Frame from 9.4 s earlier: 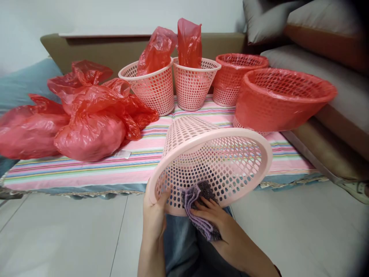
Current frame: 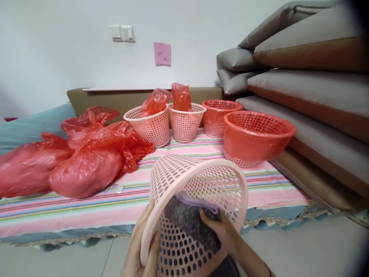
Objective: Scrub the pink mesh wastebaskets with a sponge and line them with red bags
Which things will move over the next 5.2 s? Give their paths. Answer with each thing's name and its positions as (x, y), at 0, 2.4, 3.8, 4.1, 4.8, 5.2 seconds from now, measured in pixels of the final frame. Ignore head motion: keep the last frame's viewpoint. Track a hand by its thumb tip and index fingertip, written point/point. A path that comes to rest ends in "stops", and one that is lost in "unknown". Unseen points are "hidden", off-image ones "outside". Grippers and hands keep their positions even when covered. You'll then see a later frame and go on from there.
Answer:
gray and purple scrubbing cloth: (193, 218) (209, 228) (160, 237) (183, 234) (170, 224) (194, 190)
right hand: (198, 210)/(193, 203) (206, 258)/(192, 236) (158, 273)/(153, 253) (189, 265)/(177, 244) (162, 219)/(158, 200) (195, 207)/(186, 202)

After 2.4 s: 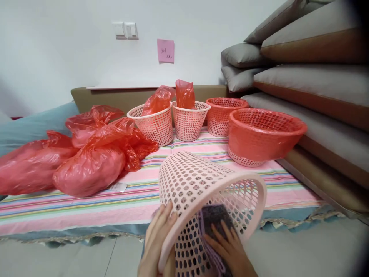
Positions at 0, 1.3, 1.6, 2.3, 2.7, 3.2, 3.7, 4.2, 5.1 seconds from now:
pink mesh wastebasket: hidden hidden (196, 215) (205, 212) (206, 211) (206, 210) (197, 203) (206, 205) (201, 199)
gray and purple scrubbing cloth: (215, 229) (165, 238) (188, 236) (176, 225) (199, 189) (176, 202) (185, 196) (192, 184) (182, 162)
right hand: (213, 260)/(197, 238) (164, 276)/(158, 255) (196, 268)/(183, 245) (167, 220)/(163, 200) (200, 207)/(191, 202) (170, 193)/(164, 184) (192, 205)/(177, 201) (184, 200)/(185, 189) (179, 169)/(178, 155)

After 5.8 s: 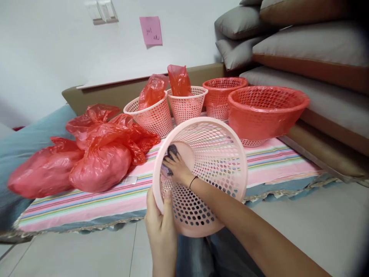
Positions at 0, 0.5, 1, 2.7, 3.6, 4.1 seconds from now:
pink mesh wastebasket: (199, 175) (202, 173) (198, 172) (188, 174) (197, 183) (193, 181)
gray and purple scrubbing cloth: (170, 159) (194, 150) hidden (176, 160) (182, 161) (185, 162)
left hand: (168, 189)/(159, 175) (166, 186)/(157, 178) (164, 187)/(154, 179) (157, 194)/(146, 188) (166, 208)/(159, 189) (163, 204)/(154, 191)
right hand: (167, 174)/(161, 161) (185, 151)/(187, 142) unknown

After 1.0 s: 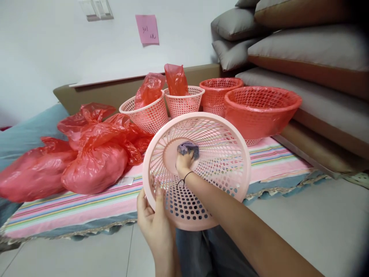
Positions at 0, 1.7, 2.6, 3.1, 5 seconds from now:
pink mesh wastebasket: (196, 171) (186, 173) (195, 182) (190, 180) (198, 175)
gray and purple scrubbing cloth: hidden (173, 159) (180, 161) (182, 161) (183, 166)
left hand: (162, 186)/(151, 179) (154, 194)/(143, 189) (164, 208)/(156, 190) (160, 204)/(151, 191) unknown

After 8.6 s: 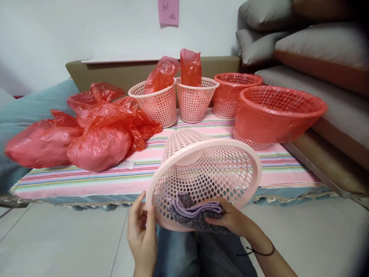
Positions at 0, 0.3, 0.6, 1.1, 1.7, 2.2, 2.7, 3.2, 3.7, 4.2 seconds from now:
gray and purple scrubbing cloth: (197, 215) (204, 169) (185, 168) (184, 171) (192, 187) (210, 223) (216, 235) (213, 249) (210, 250) (209, 240)
left hand: (152, 205)/(143, 194) (158, 202)/(153, 191) (172, 209)/(163, 194) (175, 198)/(159, 181) (172, 207)/(166, 202) (189, 227)/(181, 196) (165, 220)/(175, 226) (183, 231)/(187, 227) (182, 238)/(187, 235) (172, 229)/(177, 235)
right hand: (200, 216)/(193, 202) (203, 175)/(198, 163) (186, 176)/(174, 167) (181, 179)/(176, 171) unknown

